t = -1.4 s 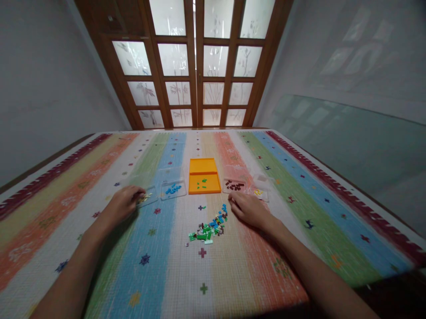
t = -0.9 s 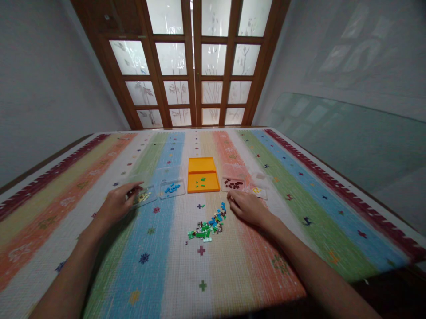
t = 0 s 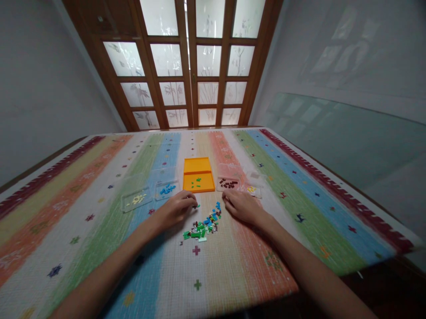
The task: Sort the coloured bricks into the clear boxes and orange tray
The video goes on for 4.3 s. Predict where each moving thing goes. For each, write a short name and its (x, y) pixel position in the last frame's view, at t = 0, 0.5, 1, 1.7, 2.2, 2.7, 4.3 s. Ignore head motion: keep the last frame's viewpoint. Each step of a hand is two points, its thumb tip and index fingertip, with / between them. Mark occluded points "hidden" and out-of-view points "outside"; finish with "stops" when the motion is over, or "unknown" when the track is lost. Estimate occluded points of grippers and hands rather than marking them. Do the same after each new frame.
bunch of green bricks: (186, 235) (186, 235) (186, 235) (183, 228) (185, 221) (188, 218) hidden
left hand: (192, 206)/(200, 209) (195, 210)/(198, 212) (184, 231)/(187, 233) (184, 231)/(188, 231) (186, 224)/(188, 227) (188, 221)/(194, 219) (183, 218)/(186, 226)

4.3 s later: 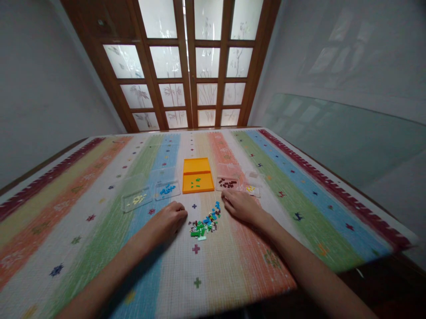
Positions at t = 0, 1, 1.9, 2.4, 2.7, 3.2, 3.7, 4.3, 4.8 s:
bunch of green bricks: hidden (188, 191) (196, 184) stops
left hand: (183, 217)/(186, 225) (190, 193)/(193, 195) (191, 176)/(199, 173) (166, 202)/(182, 198) (166, 208)/(181, 204) (170, 208)/(177, 203) (170, 210)/(177, 204) (171, 211)/(178, 207) (172, 211)/(178, 210)
right hand: (225, 200)/(223, 202) (225, 201)/(223, 202) (225, 201)/(223, 201) (224, 206)/(221, 206) (223, 213)/(215, 215) (224, 216)/(217, 216) (222, 216)/(217, 217) (221, 211)/(218, 214) (238, 185)/(234, 183)

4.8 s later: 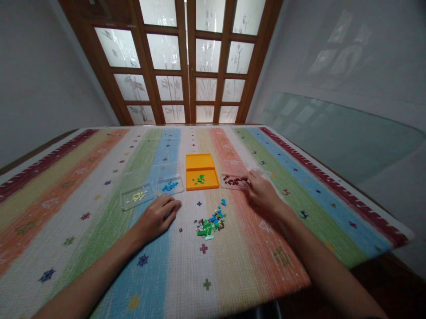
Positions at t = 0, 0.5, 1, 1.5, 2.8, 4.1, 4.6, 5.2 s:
bunch of dark brown bricks: (197, 222) (197, 222) (197, 222) (197, 222) (188, 225) (183, 227) hidden hidden
left hand: (176, 209)/(182, 207) (177, 207)/(180, 205) (173, 208)/(164, 223) stops
right hand: (244, 182)/(238, 180) (245, 184)/(235, 178) (230, 192)/(222, 190) (204, 220)/(197, 223) (191, 235)/(184, 228) (181, 241)/(179, 230) (183, 230)/(183, 235) (185, 229)/(180, 231)

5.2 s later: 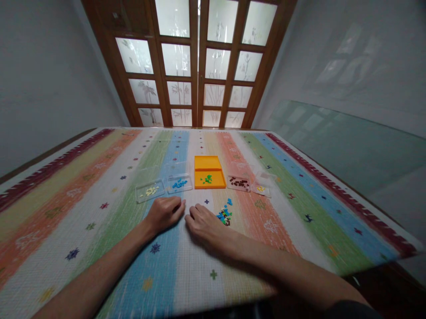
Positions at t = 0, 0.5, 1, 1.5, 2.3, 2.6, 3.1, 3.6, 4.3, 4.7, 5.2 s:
bunch of dark brown bricks: hidden (221, 182) (246, 175) (241, 176) (241, 177) (241, 177) (242, 178) (241, 182) hidden hidden hidden
left hand: (184, 202)/(176, 214) (184, 203)/(177, 215) (185, 203)/(176, 215) (185, 204)/(176, 215) (185, 204)/(177, 215) (186, 204)/(177, 215) (186, 204)/(176, 216) (186, 204)/(177, 215) (185, 204)/(176, 216) (195, 205)/(192, 209) (219, 199)/(228, 197)
right hand: (193, 224)/(188, 226) (222, 184)/(219, 183) (242, 175)/(244, 176) (237, 176)/(239, 177) (241, 176)/(239, 175) (241, 176)/(238, 177) (244, 178)/(237, 178) (248, 176)/(239, 174) (238, 202)/(234, 203) (239, 201)/(236, 205) (246, 200)/(244, 202)

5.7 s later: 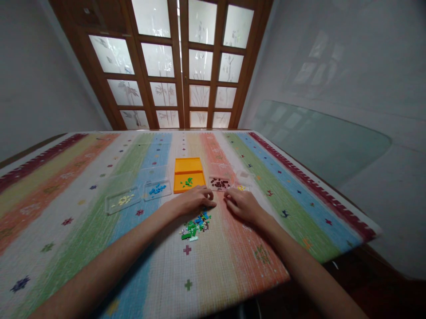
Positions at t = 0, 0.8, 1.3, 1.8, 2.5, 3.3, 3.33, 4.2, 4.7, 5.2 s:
bunch of blue bricks: (210, 199) hidden hidden hidden hidden (148, 190) (149, 190) (151, 192) hidden hidden
left hand: (208, 205)/(215, 209) (208, 205)/(206, 210) (199, 201)/(198, 205) (172, 204)/(177, 208) (162, 206)/(167, 210) (147, 189)/(153, 188) (147, 188)/(153, 187) (143, 189)/(153, 181) (195, 209)/(201, 205) (209, 215)/(209, 216)

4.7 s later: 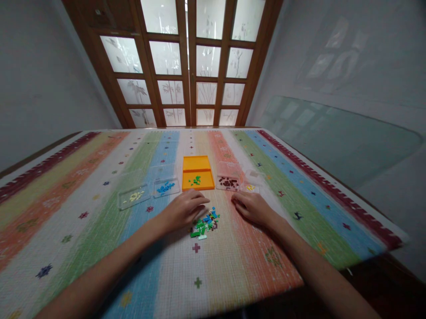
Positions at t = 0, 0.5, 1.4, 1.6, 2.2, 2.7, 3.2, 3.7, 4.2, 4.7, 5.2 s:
bunch of small blue bricks: (214, 214) (215, 210) (215, 209) (215, 207) hidden hidden hidden (163, 185) (162, 184) (162, 189) (162, 189)
left hand: (204, 207)/(210, 204) (218, 214)/(217, 215) (215, 210)/(218, 214) (215, 210)/(220, 214) (210, 205)/(215, 211) (213, 206)/(214, 216) (186, 187)/(191, 186) (168, 182)/(168, 181) (162, 183)/(166, 179) (160, 182)/(165, 179) (203, 216)/(207, 213)

